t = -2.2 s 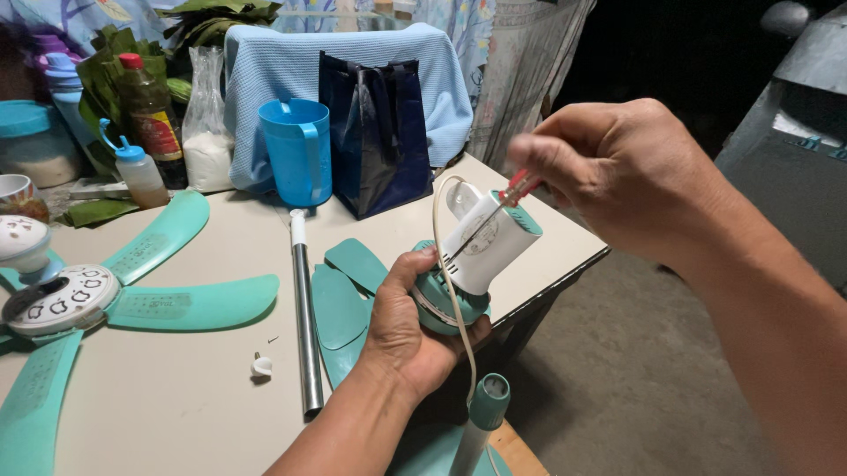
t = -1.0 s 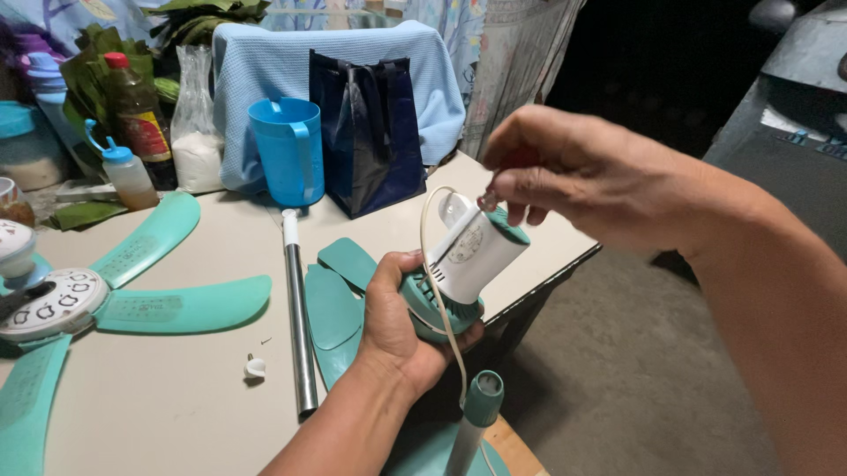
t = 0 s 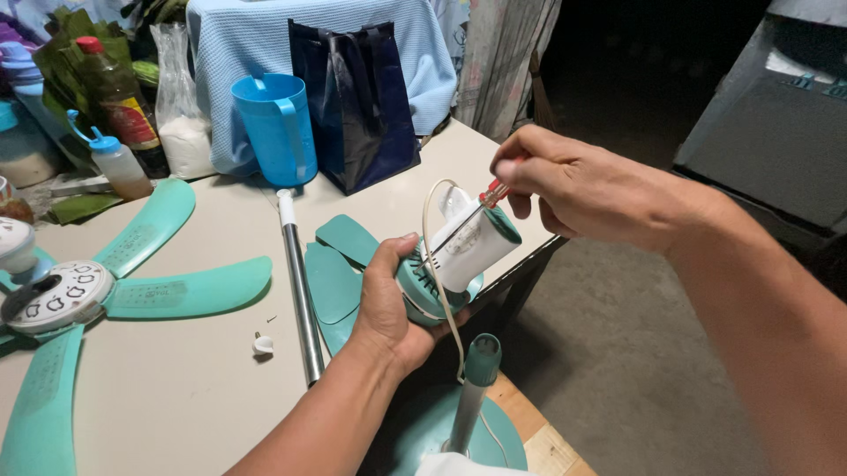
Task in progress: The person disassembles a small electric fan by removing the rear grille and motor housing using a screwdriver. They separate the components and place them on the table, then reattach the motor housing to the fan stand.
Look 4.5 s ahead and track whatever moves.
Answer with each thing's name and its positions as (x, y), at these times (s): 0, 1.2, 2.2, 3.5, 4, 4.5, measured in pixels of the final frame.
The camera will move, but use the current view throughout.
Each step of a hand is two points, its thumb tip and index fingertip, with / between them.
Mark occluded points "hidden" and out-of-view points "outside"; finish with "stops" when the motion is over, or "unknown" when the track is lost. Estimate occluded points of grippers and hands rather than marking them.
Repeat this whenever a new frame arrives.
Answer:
white and teal fan motor housing: (455, 257) (431, 256) (445, 263) (444, 268) (436, 277) (421, 277)
red-handled screwdriver: (482, 205) (469, 223) (483, 228) (481, 227) (472, 234) (465, 249)
left hand: (409, 237)/(439, 245) (388, 236)/(418, 244) (407, 239)/(432, 247) (405, 240)/(422, 252) (397, 251)/(416, 262) (381, 249)/(400, 256)
right hand: (493, 161)/(489, 184) (473, 203)/(490, 219) (482, 192)/(504, 223) (491, 206)/(508, 223) (476, 218)/(485, 225) (485, 222)/(493, 250)

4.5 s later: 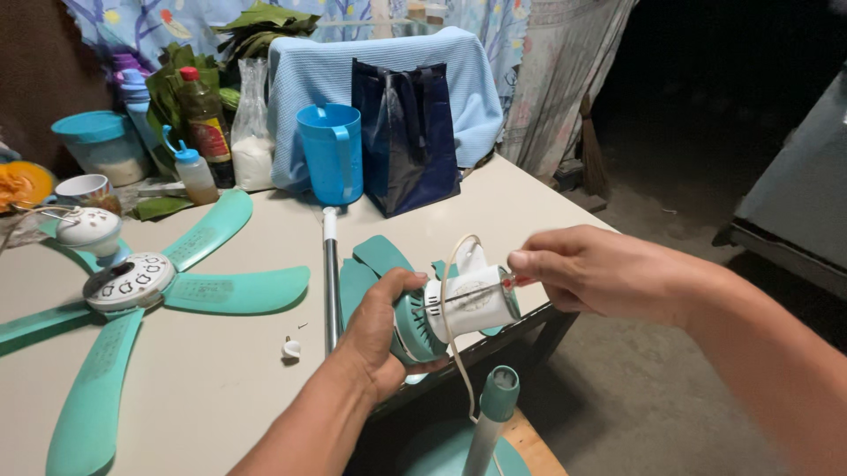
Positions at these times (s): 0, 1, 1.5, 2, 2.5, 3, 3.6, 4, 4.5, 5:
white and teal fan motor housing: (453, 308) (450, 297) (470, 294) (468, 301) (467, 302) (466, 297) (469, 296) (462, 285) (462, 286) (467, 295)
red-handled screwdriver: (498, 284) (494, 268) (514, 252) (518, 267) (515, 262) (517, 264) (518, 260) stops
left hand: (417, 277)/(434, 285) (403, 263)/(440, 287) (429, 251)/(458, 279) (436, 268)/(455, 280) (433, 271)/(452, 284) (434, 267)/(450, 280) (437, 265)/(450, 279) (427, 256)/(444, 271) (428, 260)/(442, 272) (434, 268)/(450, 280)
right hand: (518, 260)/(525, 287) (501, 252)/(512, 276) (526, 233)/(524, 236) (528, 231)/(532, 272) (523, 226)/(535, 267) (524, 238)/(529, 270) (525, 233)/(529, 265) (538, 228)/(541, 264) (525, 233)/(533, 274) (514, 220)/(522, 262)

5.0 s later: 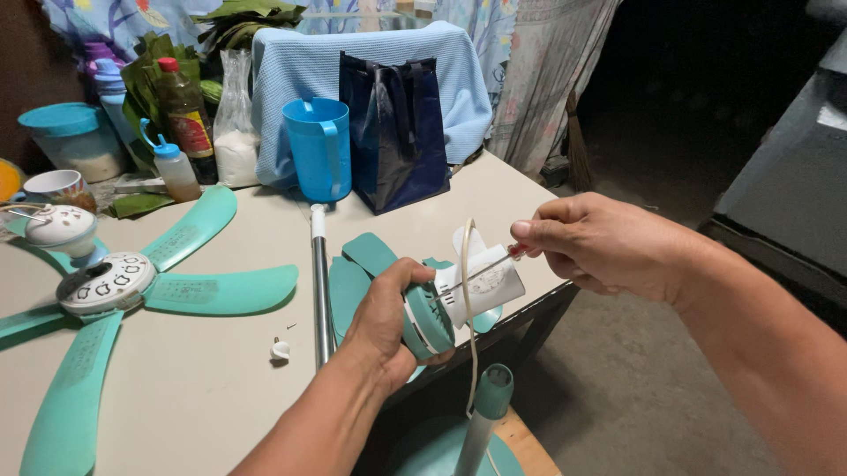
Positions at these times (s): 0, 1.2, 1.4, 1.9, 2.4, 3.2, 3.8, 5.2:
white and teal fan motor housing: (461, 294) (458, 284) (456, 283) (455, 295) (439, 297) (422, 258) (480, 268) (479, 281)
red-handled screwdriver: (507, 257) (512, 264) (506, 252) (507, 272) (499, 285) (564, 251) (556, 232) (526, 217)
left hand: (427, 266)/(443, 278) (423, 253)/(437, 266) (424, 252)/(440, 267) (427, 262)/(442, 281) (420, 257)/(432, 271) (387, 240)/(395, 224) (457, 245)/(431, 192) (431, 240)/(474, 253)
right hand: (509, 219)/(516, 261) (522, 229)/(529, 273) (538, 232)/(534, 248) (532, 264)/(529, 276) (522, 275)/(520, 302) (543, 254)/(539, 262) (522, 227)/(512, 272) (502, 264)/(484, 274)

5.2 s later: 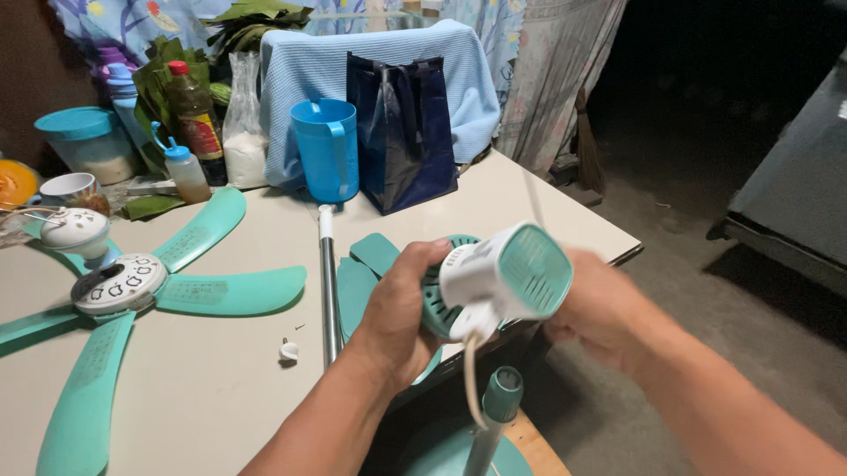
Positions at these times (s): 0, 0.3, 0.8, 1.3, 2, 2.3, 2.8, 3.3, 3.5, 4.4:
white and teal fan motor housing: (490, 280) (503, 277) (492, 283) (521, 268) (528, 256) (563, 259) (534, 268) (374, 317) (336, 349) (325, 358)
red-handled screwdriver: (537, 216) (530, 204) (552, 220) (604, 184) (635, 183) (625, 189) (548, 217) (424, 240) (329, 256) (294, 329)
left hand: (441, 240)/(484, 252) (455, 235)/(489, 251) (440, 235)/(479, 236) (487, 217)/(502, 174) (527, 197)/(521, 159) (510, 199)/(521, 172) (476, 235)/(477, 249) (334, 305)/(385, 314) (282, 339)/(343, 344) (265, 346)/(328, 350)
right hand: (513, 263)/(495, 274) (520, 265)/(498, 296) (531, 238)/(502, 244) (572, 212)/(533, 176) (591, 204)/(558, 170) (613, 194)/(552, 200) (532, 249)/(512, 266) (409, 263)/(404, 263) (335, 286)/(331, 285) (310, 335)/(314, 331)

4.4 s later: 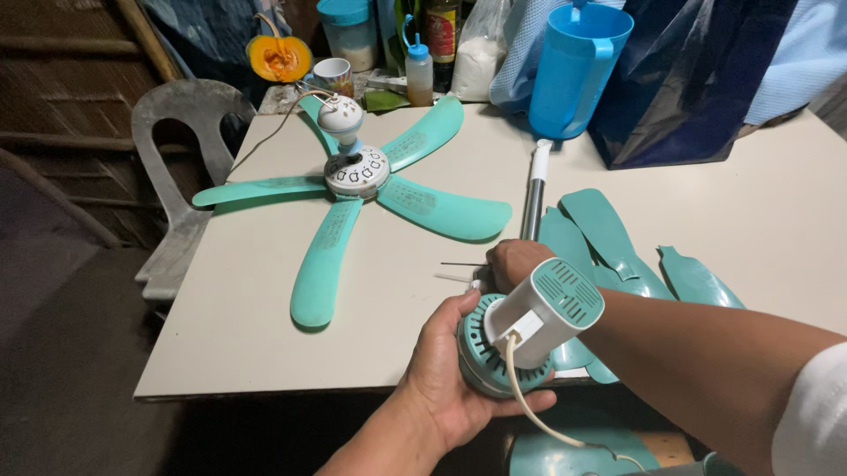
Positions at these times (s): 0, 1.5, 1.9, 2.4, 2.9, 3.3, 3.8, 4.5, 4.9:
white and teal fan motor housing: (525, 328) outside outside outside outside outside outside outside outside
red-handled screwdriver: (482, 264) outside outside outside outside outside outside outside outside
left hand: (471, 292)/(527, 317) (830, 300)/outside (796, 282)/outside (799, 270)/outside (806, 265)/outside (778, 273)/(831, 285) outside outside outside
right hand: (495, 278)/(500, 274) outside outside outside outside outside outside outside outside

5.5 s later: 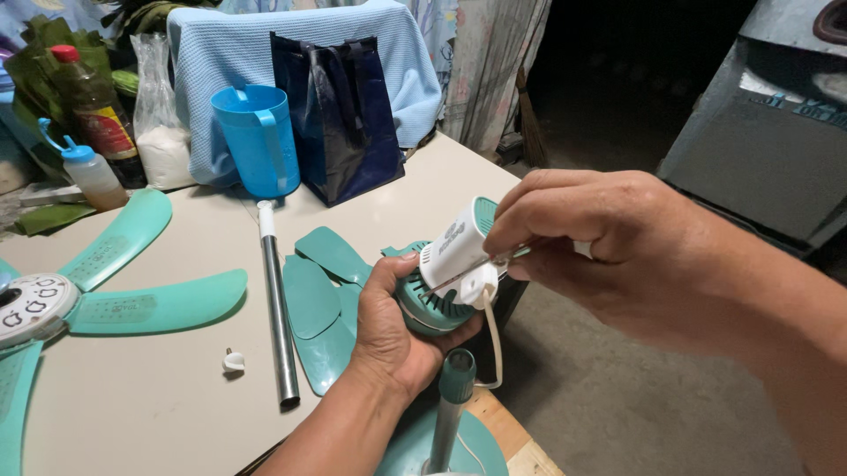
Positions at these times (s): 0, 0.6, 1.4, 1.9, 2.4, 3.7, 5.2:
white and teal fan motor housing: (450, 267) (420, 284) (420, 253) (424, 206) (413, 233) (405, 243) (412, 271)
red-handled screwdriver: (499, 257) (467, 273) (477, 262) (481, 241) (471, 251) (456, 270) (437, 301)
left hand: (408, 255)/(440, 249) (384, 273)/(398, 273) (391, 233)/(392, 231) (402, 183)/(375, 147) (386, 206)/(370, 183) (381, 219)/(369, 194) (392, 247)/(378, 220)
right hand: (491, 268)/(476, 262) (471, 261)/(481, 269) (493, 251)/(498, 265) (512, 233)/(507, 260) (497, 244)/(490, 265) (481, 250)/(475, 297) (447, 306)/(445, 324)

